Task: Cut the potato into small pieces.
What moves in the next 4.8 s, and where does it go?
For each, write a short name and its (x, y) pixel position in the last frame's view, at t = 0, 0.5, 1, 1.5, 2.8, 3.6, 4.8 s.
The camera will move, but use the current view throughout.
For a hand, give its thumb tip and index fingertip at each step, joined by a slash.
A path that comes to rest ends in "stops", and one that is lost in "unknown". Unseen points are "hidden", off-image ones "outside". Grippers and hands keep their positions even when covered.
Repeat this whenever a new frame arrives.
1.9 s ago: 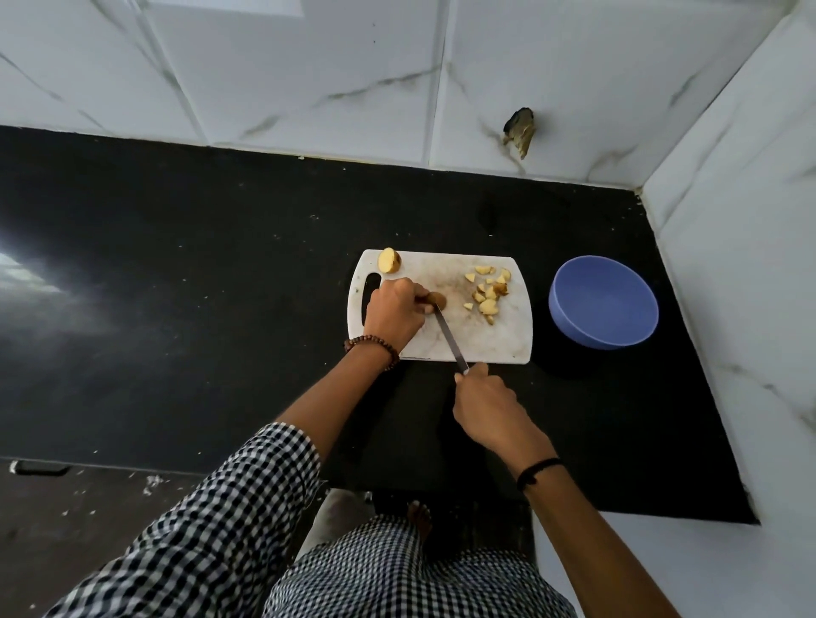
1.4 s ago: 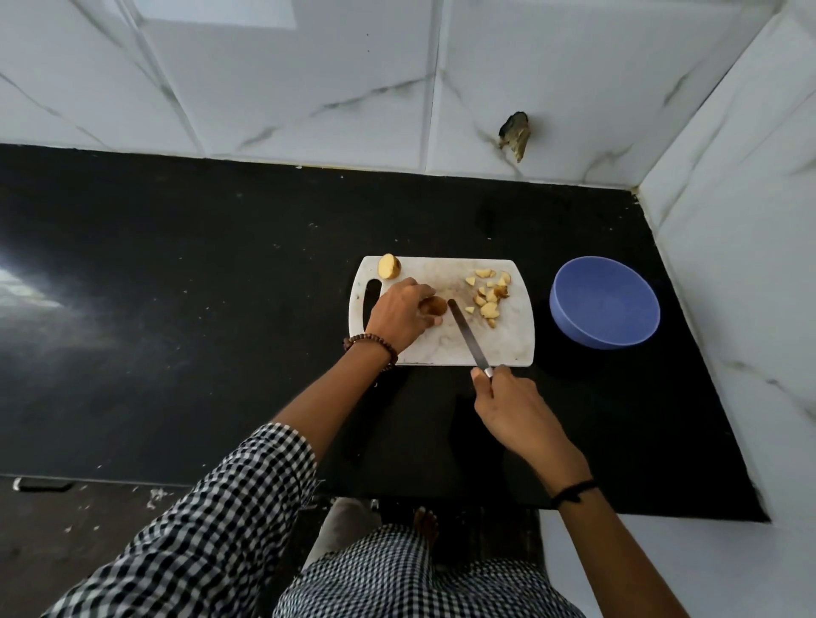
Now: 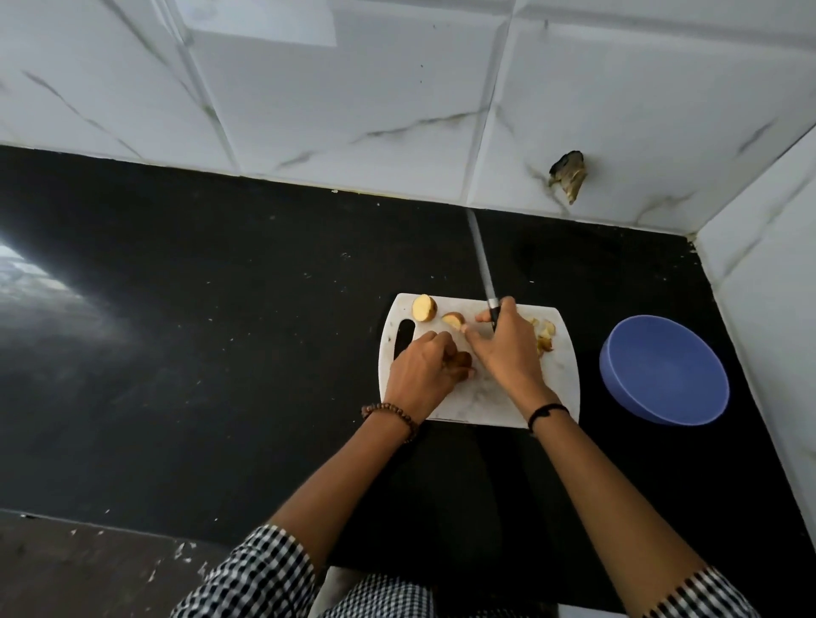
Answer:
black-handled kitchen knife: (488, 283) (511, 365) (498, 382) (497, 383) (491, 378) (505, 436) (463, 292)
brown-skinned potato chunk: (460, 362) (475, 366) (475, 367) (475, 368) (474, 369) (476, 366) (451, 364)
left hand: (470, 366)/(454, 353) (475, 372)/(471, 354) (471, 373)/(474, 364) (459, 371)/(471, 365) (461, 373)/(471, 370) (466, 371)/(472, 361) (456, 368)/(451, 359)
right hand: (464, 325)/(486, 309) (503, 383)/(502, 408) (500, 395)/(495, 419) (499, 395)/(494, 422) (489, 388)/(497, 398) (503, 465)/(513, 468) (454, 338)/(471, 312)

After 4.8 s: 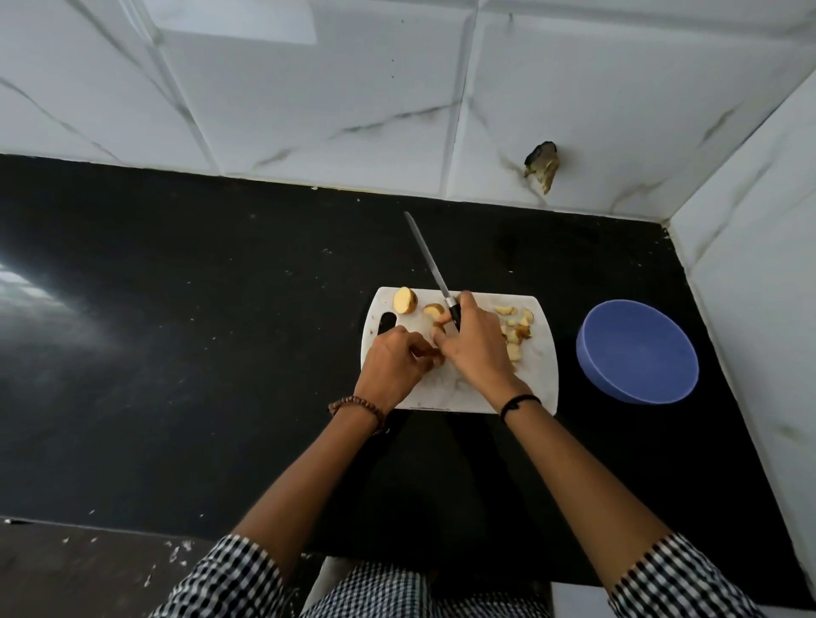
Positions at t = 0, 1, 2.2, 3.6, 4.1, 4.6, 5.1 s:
black-handled kitchen knife: (441, 283) (492, 318) (477, 373) (503, 434) (497, 366) (478, 334) (464, 327)
brown-skinned potato chunk: (431, 354) (459, 356) (463, 357) (465, 361) (457, 357) (465, 353) (464, 349)
small potato slice: (441, 319) (419, 324) stops
left hand: (436, 357)/(431, 349) (458, 364)/(456, 346) (465, 363)/(462, 350) (466, 362)/(460, 355) (440, 357)/(453, 347) (454, 352)/(463, 348) (450, 350)/(464, 341)
right hand: (434, 329)/(450, 303) (473, 356)/(484, 347) (474, 388)/(479, 404) (510, 448)/(507, 468) (482, 397)/(493, 405) (463, 363)/(480, 351) (464, 356)/(471, 350)

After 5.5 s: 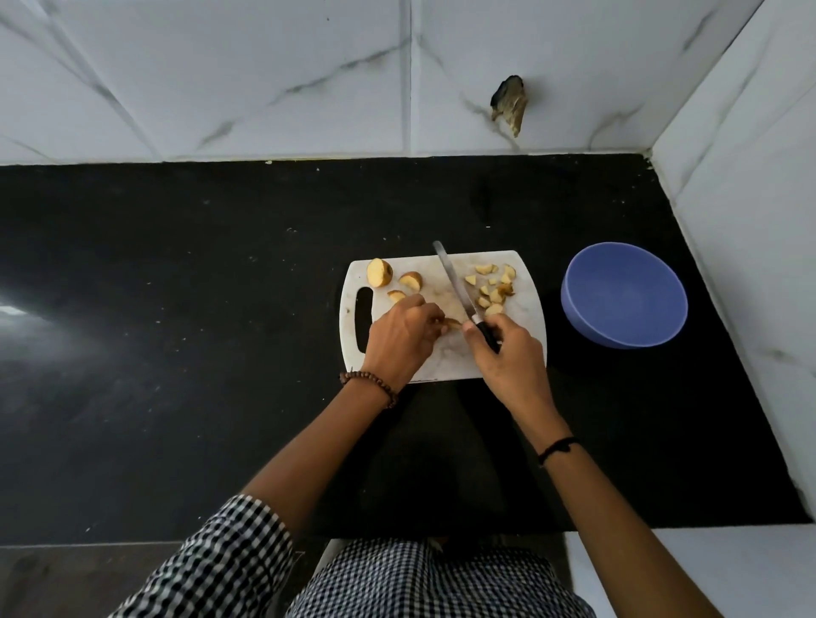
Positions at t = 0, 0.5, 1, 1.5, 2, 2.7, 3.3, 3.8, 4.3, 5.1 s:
black-handled kitchen knife: (465, 299) (474, 338) (471, 337) (463, 332) (475, 364) (498, 372) (489, 383) (497, 380) (468, 344) (464, 348)
right hand: (464, 322)/(470, 322) (470, 351)/(473, 371) (469, 354)/(472, 375) (460, 348)/(469, 363) (471, 383)/(480, 397) (494, 387)/(499, 410) (487, 401)/(495, 418) (494, 399)/(496, 422) (466, 360)/(477, 377) (465, 368)/(478, 380)

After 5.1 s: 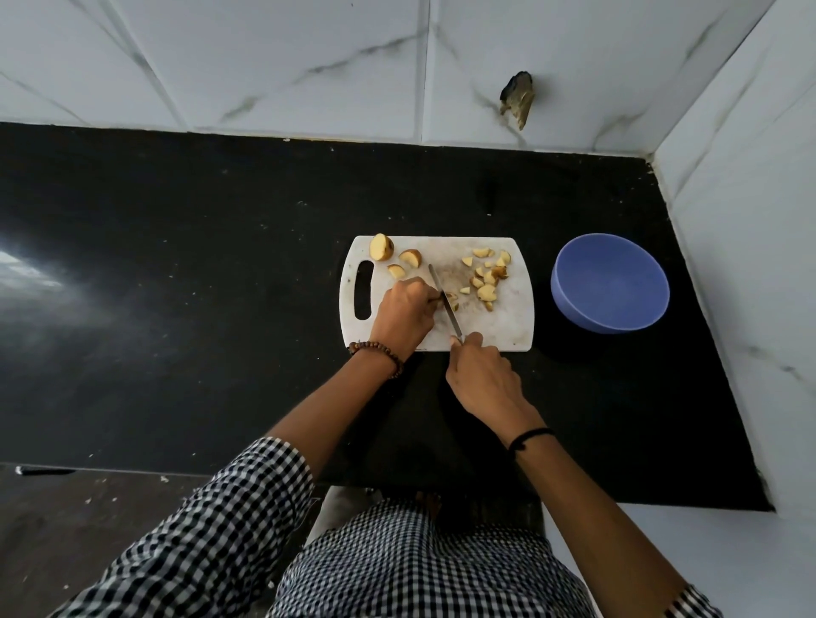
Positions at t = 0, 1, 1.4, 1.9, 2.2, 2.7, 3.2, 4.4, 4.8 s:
black-handled kitchen knife: (454, 321) (485, 283) (469, 246) (514, 240) (469, 233) (424, 229) (454, 239) (471, 255) (461, 289)
brown-skinned potato chunk: (440, 298) (442, 299) (450, 299) (488, 292) hidden hidden hidden hidden hidden
small potato slice: (396, 270) (396, 270) (396, 270) (396, 270) (396, 270) (394, 271) (422, 291) (432, 294) (444, 296)
left hand: (436, 298)/(439, 293) (434, 308)/(434, 285) (437, 295)/(444, 290) (470, 297)/(478, 280) (424, 280)/(430, 263) (395, 276)/(394, 258) (421, 299)/(414, 283) (429, 295)/(428, 282) (440, 296)/(441, 286)
right hand: (453, 338)/(465, 353) (466, 335)/(481, 326) (454, 301)/(477, 270) (492, 303)/(511, 275) (465, 286)/(478, 258) (416, 280)/(426, 265) (430, 289)/(442, 275) (441, 293)/(458, 284) (459, 301)/(459, 307)

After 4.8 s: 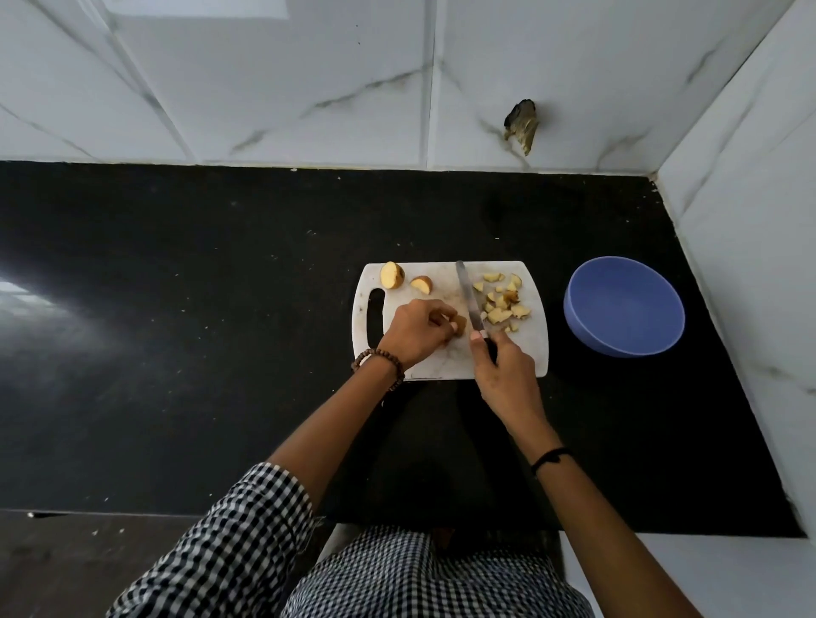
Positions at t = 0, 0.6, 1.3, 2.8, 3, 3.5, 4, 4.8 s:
black-handled kitchen knife: (476, 317) (486, 336) (473, 330) (474, 344) (476, 361) (489, 383) (498, 317) (467, 278)
left hand: (454, 324)/(454, 313) (467, 319)/(471, 312) (453, 315)/(454, 309) (454, 317)/(447, 306) (453, 317)/(449, 308) (457, 317)/(453, 308) (438, 307)/(452, 297) (446, 320)/(454, 308)
right hand: (474, 330)/(473, 334) (487, 346)/(485, 365) (472, 337)/(475, 361) (471, 354)/(474, 375) (474, 373)/(477, 395) (493, 397)/(496, 421) (474, 357)/(493, 355) (460, 322)/(474, 297)

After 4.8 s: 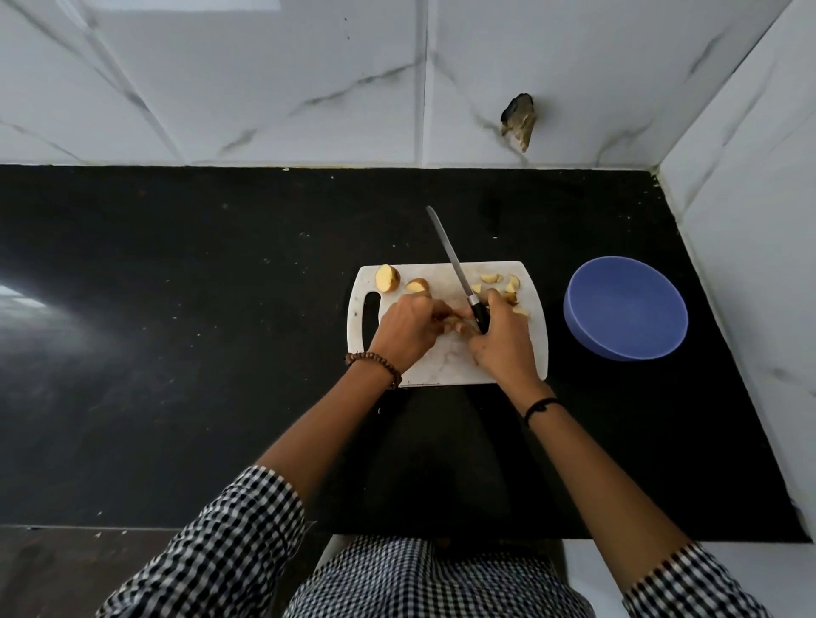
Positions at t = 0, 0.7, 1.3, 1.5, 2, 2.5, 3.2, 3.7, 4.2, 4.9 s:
black-handled kitchen knife: (464, 280) (478, 306) (469, 348) (465, 346) (467, 361) (490, 385) (460, 343) (455, 339) (473, 369) (526, 291)
right hand: (457, 326)/(472, 299) (460, 331)/(474, 330) (463, 361)/(464, 385) (457, 359)/(461, 379) (463, 378)/(472, 396) (488, 403)/(489, 428) (455, 362)/(464, 379) (450, 358)/(461, 373) (472, 391)/(483, 403) (499, 350)/(523, 326)

